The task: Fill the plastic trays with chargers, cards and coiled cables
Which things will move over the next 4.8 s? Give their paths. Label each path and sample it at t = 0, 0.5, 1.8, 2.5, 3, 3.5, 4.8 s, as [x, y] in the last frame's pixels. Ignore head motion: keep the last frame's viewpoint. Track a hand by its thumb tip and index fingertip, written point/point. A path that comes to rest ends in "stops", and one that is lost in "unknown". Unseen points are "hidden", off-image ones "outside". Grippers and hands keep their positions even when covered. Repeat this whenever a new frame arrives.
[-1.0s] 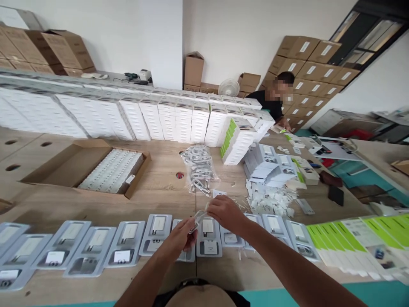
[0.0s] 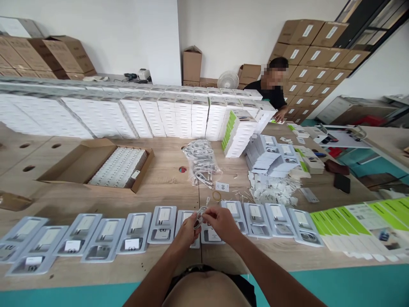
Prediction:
coiled white cable: [202, 214] [202, 215] [210, 231] [288, 229] [282, 230] [280, 229] [282, 231]
left hand: [197, 212]/[201, 223] [199, 218]/[200, 220] [207, 235]/[209, 239] [202, 240]/[204, 235] [199, 244]/[200, 239] [197, 243]/[199, 237] [187, 202]/[191, 212]
right hand: [204, 215]/[204, 218] [208, 213]/[207, 214] [213, 233]/[211, 229] [295, 233]/[287, 231] [282, 229]/[279, 231] [279, 232]/[274, 227] [203, 209]/[197, 210]

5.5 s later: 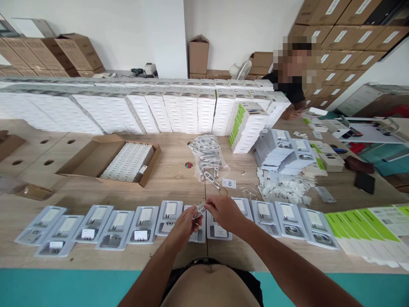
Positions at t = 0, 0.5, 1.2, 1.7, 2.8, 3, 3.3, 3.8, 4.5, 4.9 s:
coiled white cable: [199, 210] [199, 212] [203, 205] [201, 201] [234, 223] [270, 215] [277, 225] [271, 225] hidden hidden
left hand: [198, 205]/[199, 214] [199, 206]/[202, 213] [203, 212]/[201, 199] [197, 204]/[200, 210] [220, 228]/[224, 226] [221, 229]/[223, 218] [215, 230]/[217, 224] [203, 234]/[206, 229] [197, 226]/[199, 221] [192, 216]/[193, 210]
right hand: [207, 204]/[209, 208] [205, 206]/[204, 209] [214, 204]/[208, 201] [211, 201]/[211, 205] [232, 228]/[230, 225] [269, 219]/[265, 218] [277, 227]/[273, 228] [270, 237]/[261, 227] [243, 201]/[238, 200] [216, 179]/[216, 181]

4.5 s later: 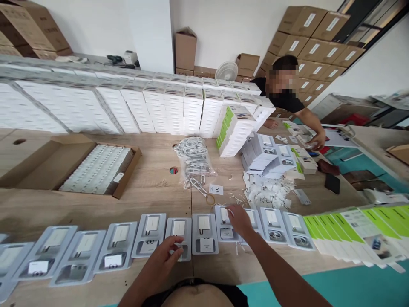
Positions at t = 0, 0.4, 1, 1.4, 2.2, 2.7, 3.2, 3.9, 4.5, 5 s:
coiled white cable: [199, 186] [199, 188] [193, 229] [190, 230] [190, 232] [191, 231] [191, 233] [231, 232] [228, 235] [232, 235]
left hand: [181, 248]/[184, 240] [175, 238]/[177, 228] [191, 239]/[188, 240] [190, 240]/[190, 239] [190, 241]/[189, 240] [188, 243]/[190, 244] [193, 244]/[193, 248] [197, 253]/[200, 240] [190, 233]/[194, 228] [189, 179]/[190, 181]
right hand: [231, 211]/[225, 209] [203, 188]/[203, 189] [203, 222]/[204, 226] [190, 228]/[191, 233] [200, 227]/[194, 224] [196, 226]/[196, 231] [196, 236]/[197, 225] [239, 234]/[234, 235] [231, 238]/[225, 234] [234, 252]/[231, 244]

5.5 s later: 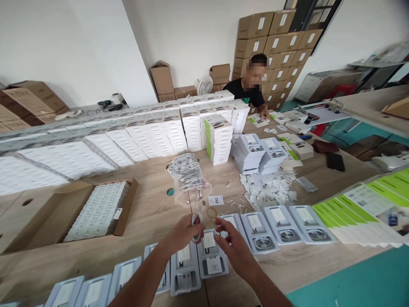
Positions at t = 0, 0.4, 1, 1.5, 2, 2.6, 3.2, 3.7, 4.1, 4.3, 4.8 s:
coiled white cable: [196, 227] [202, 248] [203, 249] [196, 254] [196, 263] [194, 262] [197, 259] [196, 258] [199, 262] [197, 264] [211, 271]
left hand: [205, 226]/[202, 232] [196, 247]/[199, 258] [192, 254]/[195, 259] [189, 252]/[195, 259] [190, 253]/[197, 259] [192, 273]/[192, 256] [190, 261]/[197, 250] [192, 260]/[202, 253] [197, 262]/[203, 253] [196, 262]/[201, 252] [206, 277]/[213, 268]
right hand: [217, 234]/[216, 221] [207, 240]/[210, 236] [214, 259]/[213, 264] [197, 249]/[200, 252] [195, 252]/[198, 258] [209, 263]/[199, 245] [205, 257]/[206, 262] [199, 252]/[201, 256] [203, 255]/[205, 251] [202, 261]/[199, 254] [218, 269]/[215, 271]

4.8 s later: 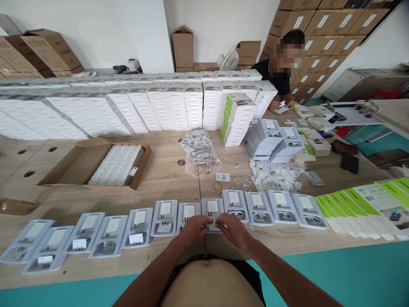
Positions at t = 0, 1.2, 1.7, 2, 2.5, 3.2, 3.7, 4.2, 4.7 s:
coiled white cable: [213, 224] [238, 228] [229, 225] [228, 224] [221, 215] [214, 220] stops
coiled white cable: hidden hidden hidden hidden hidden hidden hidden [195, 158] [204, 173]
left hand: [208, 228]/[214, 223] [216, 220]/[215, 224] [213, 217]/[214, 220] [213, 215]/[215, 215] [211, 223]/[213, 219] [211, 224]/[213, 223] [208, 211]/[211, 208] [201, 165]/[198, 162] [199, 179]/[199, 179]
right hand: [220, 224]/[216, 225] [249, 232]/[249, 232] [239, 229]/[237, 229] [232, 226]/[228, 225] [230, 218]/[226, 217] [219, 226]/[216, 226] [226, 223]/[219, 219] [237, 232]/[231, 225] [236, 210]/[230, 201]

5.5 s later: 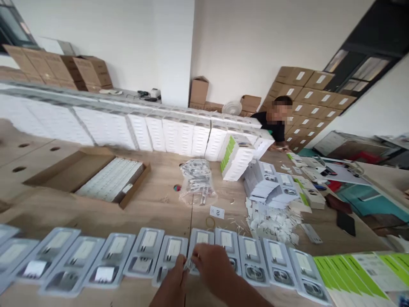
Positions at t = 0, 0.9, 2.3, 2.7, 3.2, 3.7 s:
coiled white cable: [190, 263] [161, 261] [126, 251] [123, 253] [119, 272] [136, 297]
left hand: [190, 268]/[189, 266] [156, 261]/[158, 271] [121, 254]/[124, 263] [121, 252]/[119, 263] [105, 280]/[109, 286] [119, 301]/[136, 283]
right hand: [195, 255]/[197, 259] [169, 258]/[176, 238] [132, 246]/[134, 251] [128, 248]/[133, 251] [121, 279]/[128, 269] [146, 306]/[146, 301]

